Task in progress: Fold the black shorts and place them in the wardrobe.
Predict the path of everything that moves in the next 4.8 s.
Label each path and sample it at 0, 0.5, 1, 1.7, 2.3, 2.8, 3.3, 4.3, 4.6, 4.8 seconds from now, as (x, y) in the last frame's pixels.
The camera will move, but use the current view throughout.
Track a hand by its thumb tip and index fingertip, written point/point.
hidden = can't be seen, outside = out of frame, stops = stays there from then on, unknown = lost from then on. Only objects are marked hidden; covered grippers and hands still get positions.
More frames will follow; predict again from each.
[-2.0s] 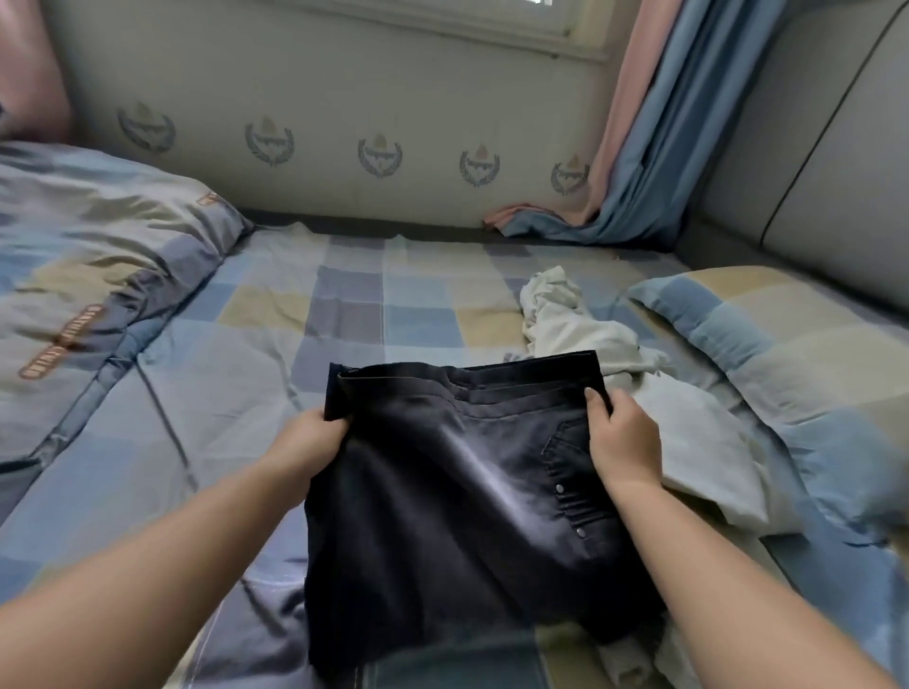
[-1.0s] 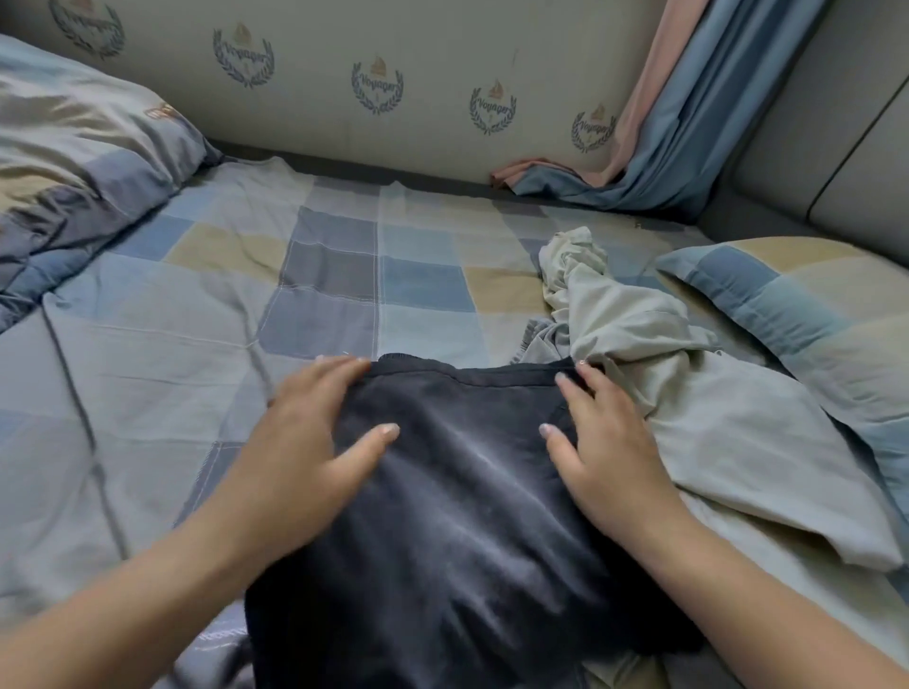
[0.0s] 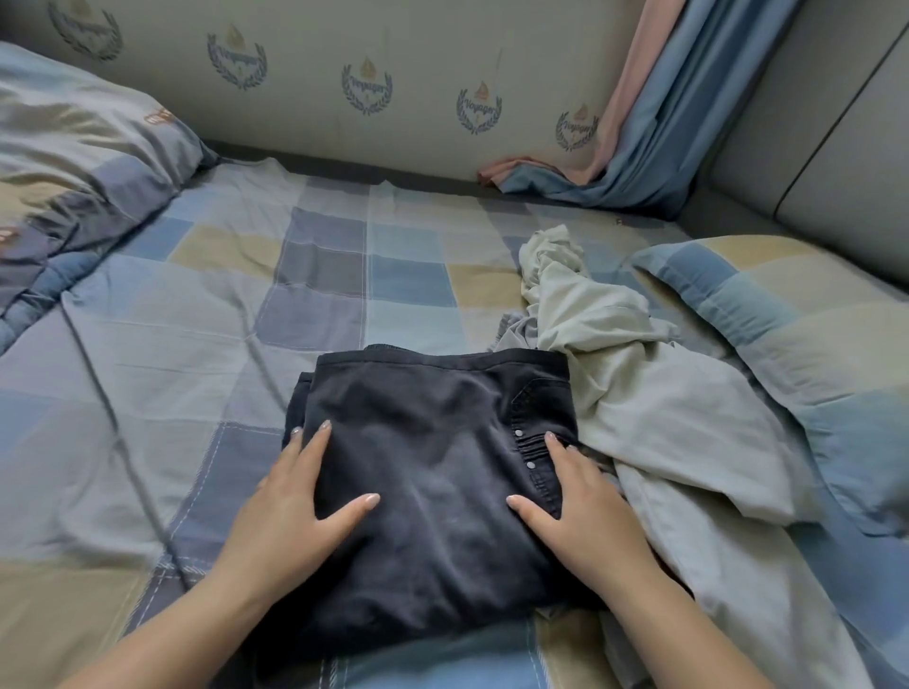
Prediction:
black shorts: (433, 497) (445, 492) (433, 491) outside hidden hidden hidden hidden hidden hidden
left hand: (374, 496)/(326, 413) (428, 513)/(371, 422) (418, 517)/(403, 436) outside unknown
right hand: (507, 495)/(545, 427) (462, 515)/(506, 433) (455, 527)/(477, 461) outside unknown

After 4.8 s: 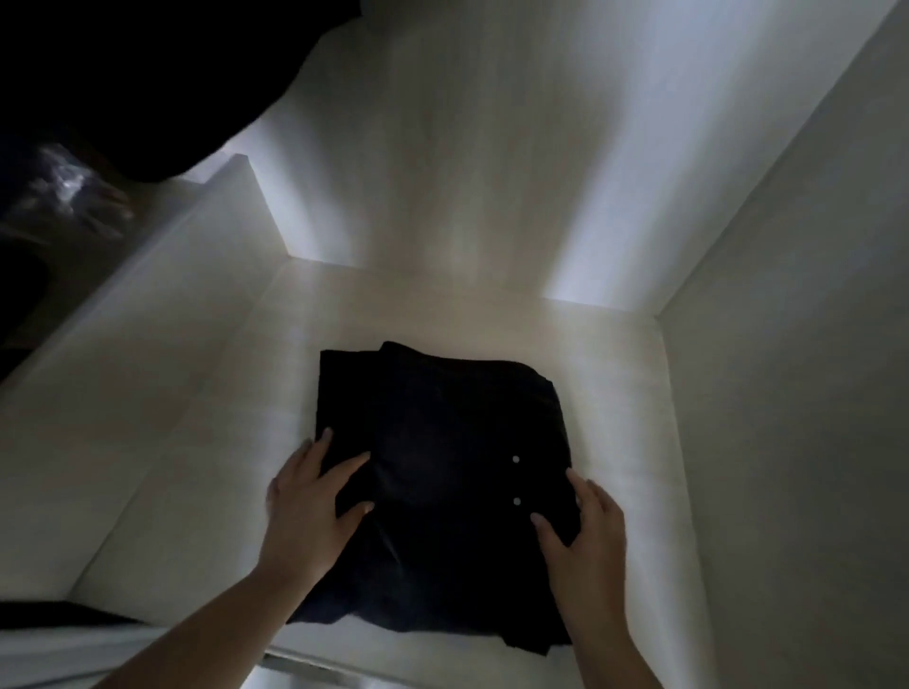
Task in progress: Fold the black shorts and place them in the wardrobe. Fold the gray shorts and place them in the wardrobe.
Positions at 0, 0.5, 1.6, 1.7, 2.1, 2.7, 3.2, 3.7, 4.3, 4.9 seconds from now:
black shorts: (438, 497) (421, 496) (341, 387) (342, 375) (340, 351) (334, 337) (340, 338) (340, 338) hidden hidden
left hand: (364, 510)/(362, 453) (415, 464)/(396, 422) (342, 405)/(327, 379) (335, 395)/(321, 359) (328, 374)/(323, 335) (357, 393)/(354, 370) (210, 654)/(203, 532) unknown
right hand: (534, 517)/(565, 469) (463, 481)/(479, 438) (371, 397)/(394, 349) (367, 385)/(390, 340) (363, 363)/(389, 322) (394, 411)/(402, 369) (347, 647)/(345, 539) unknown

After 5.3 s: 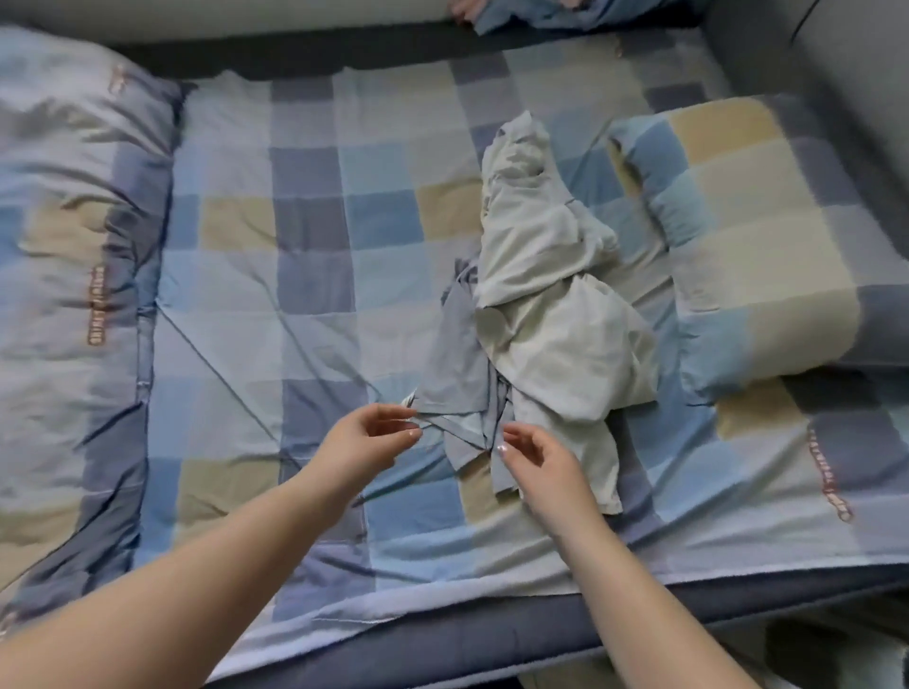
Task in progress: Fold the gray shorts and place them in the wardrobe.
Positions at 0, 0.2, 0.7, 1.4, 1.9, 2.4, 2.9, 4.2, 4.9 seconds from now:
gray drawstring shorts: (454, 384) (454, 384) (455, 380) (417, 414) (324, 487) (83, 584) outside hidden outside
left hand: (420, 432)/(417, 417) (421, 401)/(412, 382) (457, 381)/(432, 355) (409, 400)/(414, 407) (131, 492)/(252, 462) unknown
right hand: (494, 446)/(494, 427) (479, 414)/(476, 396) (454, 384)/(465, 364) (442, 403)/(425, 350) (330, 434)/(304, 456) unknown

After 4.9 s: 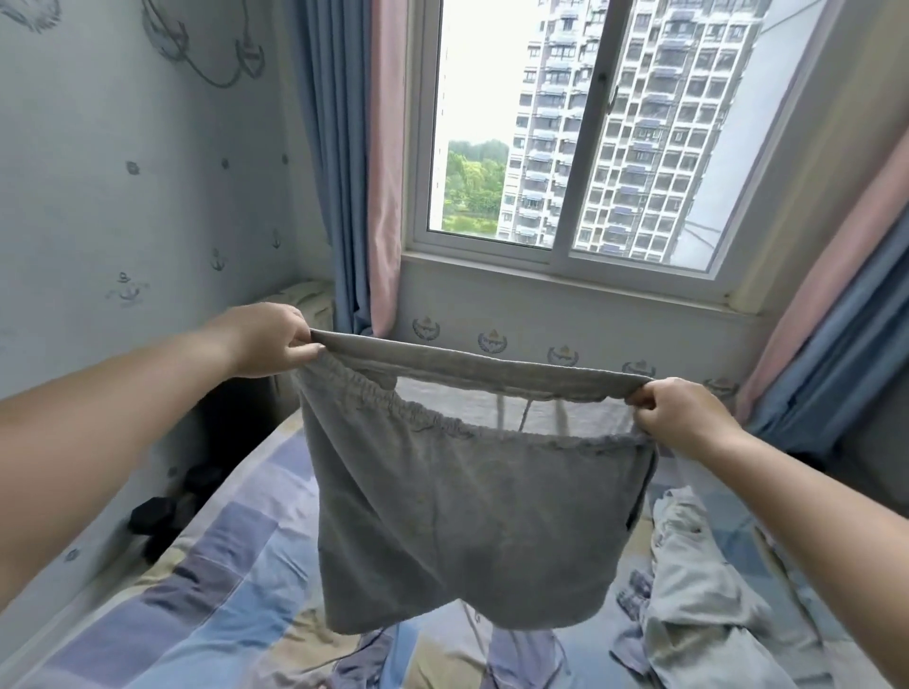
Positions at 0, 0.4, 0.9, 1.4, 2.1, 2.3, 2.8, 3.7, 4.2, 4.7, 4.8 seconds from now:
gray drawstring shorts: (469, 490) (512, 502) (510, 529) (508, 497) (505, 568) (522, 572) (561, 467) outside outside outside outside
left hand: (319, 349)/(291, 365) (398, 401)/(403, 366) (355, 356)/(375, 363) (389, 385)/(377, 392) (379, 445)/(401, 448) (433, 443)/(446, 440) (452, 391)/(465, 386) outside outside outside outside
right hand: (636, 412)/(623, 402) (652, 394)/(622, 385) (724, 447)/(701, 449) (667, 439)/(645, 439) (689, 524)/(655, 519) (690, 521)/(660, 513) (717, 441)/(694, 431) outside outside outside outside

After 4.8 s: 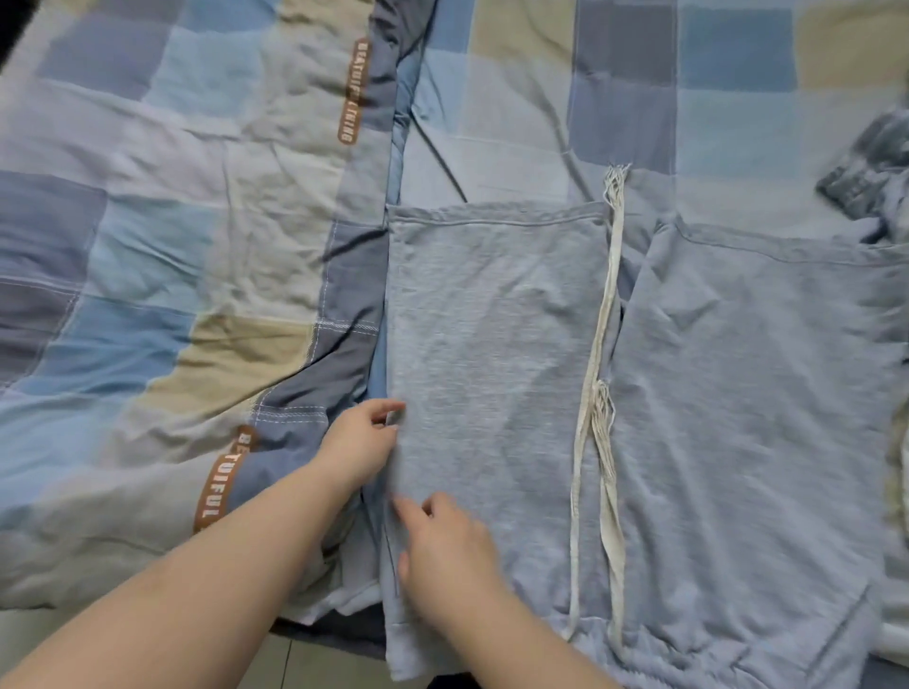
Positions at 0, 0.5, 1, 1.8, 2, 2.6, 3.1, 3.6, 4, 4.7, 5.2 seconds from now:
gray drawstring shorts: (625, 433) (616, 419) (679, 435) (756, 483) (771, 491) (746, 444) (757, 448) (737, 480) (751, 460) (703, 386) (698, 374)
left hand: (387, 427)/(402, 402) (419, 335)/(418, 314) (551, 280)/(533, 241) outside (902, 386)/outside (757, 496)/(760, 466) (648, 632)/(656, 632) (644, 665)/(675, 674) (664, 637)/(674, 597) (701, 291)/(668, 284) (680, 269)/(663, 279)
right hand: (410, 537)/(396, 491) (407, 505)/(416, 504) (599, 510)/(587, 442) (880, 630)/(875, 562) (864, 639)/(859, 578) outside/(826, 615) outside outside (879, 666)/(894, 653) (837, 337)/(840, 328) (839, 301)/(838, 316)

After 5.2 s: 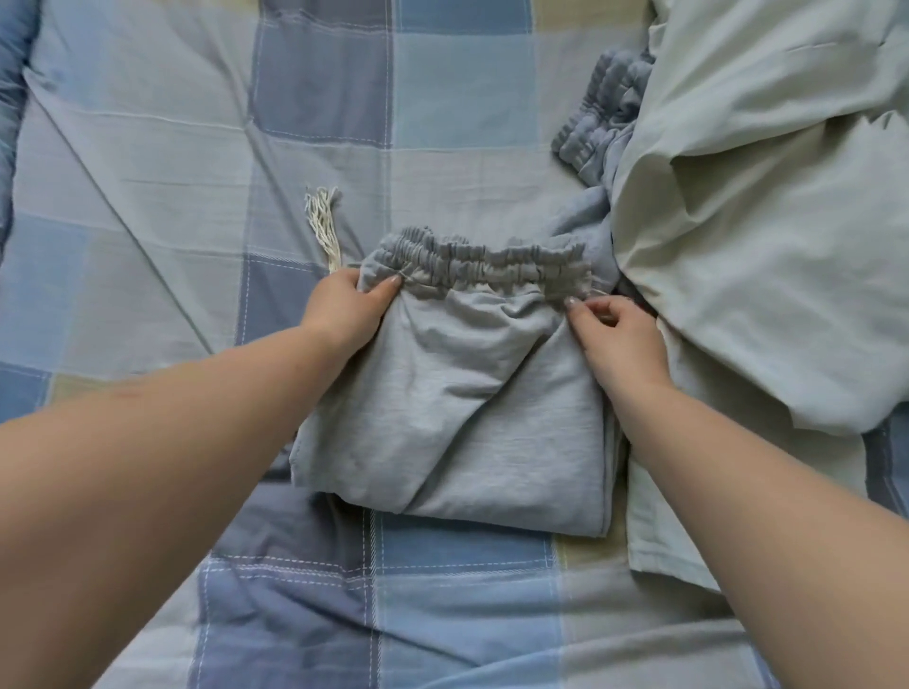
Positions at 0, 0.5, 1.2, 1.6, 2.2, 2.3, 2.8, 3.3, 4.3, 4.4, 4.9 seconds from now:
left hand: (395, 271)/(389, 283) (393, 259)/(383, 286) (314, 428)/(314, 415) (376, 411)/(367, 353) (476, 385)/(470, 324) (476, 387)/(470, 326) (370, 411)/(352, 337) (424, 412)/(425, 333) unknown
right hand: (567, 295)/(571, 312) (573, 287)/(566, 326) (593, 486)/(597, 514) (543, 476)/(555, 439) (475, 405)/(492, 339) (475, 406)/(489, 339) (531, 426)/(582, 353) (488, 430)/(511, 346) unknown

